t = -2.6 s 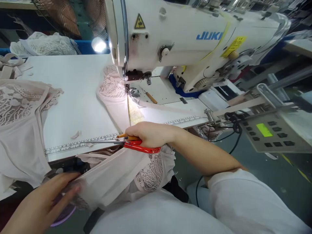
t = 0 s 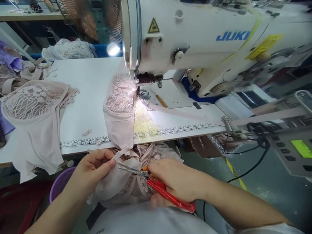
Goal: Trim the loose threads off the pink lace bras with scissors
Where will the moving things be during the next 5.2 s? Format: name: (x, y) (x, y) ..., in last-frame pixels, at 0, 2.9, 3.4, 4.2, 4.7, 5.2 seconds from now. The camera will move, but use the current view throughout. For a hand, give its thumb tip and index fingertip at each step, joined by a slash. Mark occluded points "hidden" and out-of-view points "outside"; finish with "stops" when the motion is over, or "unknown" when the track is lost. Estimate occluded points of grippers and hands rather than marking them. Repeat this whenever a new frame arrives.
scissors with red and orange handles: (147, 175) (148, 178) (152, 180) (161, 173) (164, 144) (152, 164)
pink lace bra: (119, 182) (122, 185) (118, 185) (116, 189) (138, 198) (126, 198)
right hand: (151, 193)/(160, 179) (151, 181)/(166, 179) (154, 182)/(167, 179) (154, 178)/(163, 177) (142, 161)/(151, 150) (133, 163)/(135, 162)

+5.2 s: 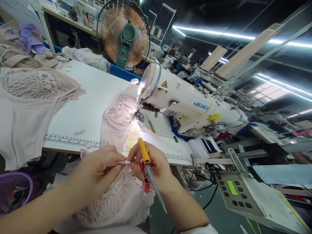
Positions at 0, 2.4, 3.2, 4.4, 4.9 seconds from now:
scissors with red and orange handles: (147, 170) (129, 178) (116, 210) hidden hidden
pink lace bra: (117, 198) (115, 189) (98, 191) hidden (111, 197)
left hand: (120, 163)/(127, 169) (99, 157)/(103, 159) (85, 174)/(90, 164) unknown
right hand: (130, 168)/(134, 166) (129, 185)/(136, 183) (131, 184)/(128, 198) unknown

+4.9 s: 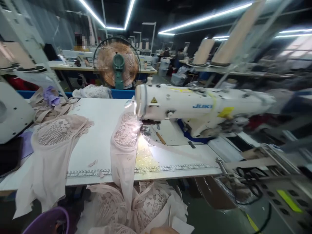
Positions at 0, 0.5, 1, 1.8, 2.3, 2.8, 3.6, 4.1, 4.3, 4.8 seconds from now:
scissors with red and orange handles: hidden (161, 204) (165, 215) (160, 222) (157, 222) (159, 226) (159, 201) (157, 192) (157, 189) (153, 179)
pink lace bra: (134, 229) (138, 212) (149, 225) (148, 232) outside (123, 222) outside outside outside (132, 232)
right hand: outside (151, 227)/(160, 214) (161, 232)/(172, 222) outside/(171, 225) outside/(161, 226) (153, 233)/(159, 228) (137, 214)/(148, 205) (136, 210)/(149, 202) (136, 204)/(149, 197) (132, 198)/(146, 186)

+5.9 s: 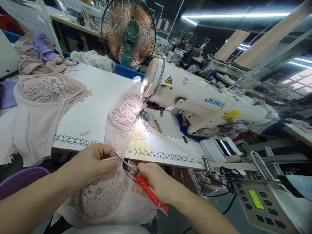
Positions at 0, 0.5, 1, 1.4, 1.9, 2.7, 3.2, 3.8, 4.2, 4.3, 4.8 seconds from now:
scissors with red and orange handles: (136, 172) (138, 169) (138, 171) (138, 171) (137, 166) (135, 158) (135, 162) (142, 168) (144, 164) stops
pink lace bra: (108, 196) (110, 194) (114, 196) (116, 195) (116, 195) (110, 192) (110, 190) (113, 189) stops
left hand: (122, 160)/(110, 167) (114, 163)/(103, 170) (116, 170)/(111, 175) (117, 166)/(113, 170) (117, 164)/(115, 167) (114, 160)/(111, 159) (116, 160)/(115, 161) (122, 163)/(122, 162) (115, 160)/(115, 159) (115, 161)/(115, 161) (117, 161)/(118, 160)
right hand: (125, 193)/(144, 180) (130, 186)/(147, 175) (137, 186)/(149, 178) (139, 183)/(151, 178) (136, 181)/(151, 172) (112, 171)/(125, 165) (118, 176)/(132, 167) (136, 184)/(151, 172) (146, 172)/(157, 169) (147, 171)/(157, 169) (144, 171)/(158, 169)

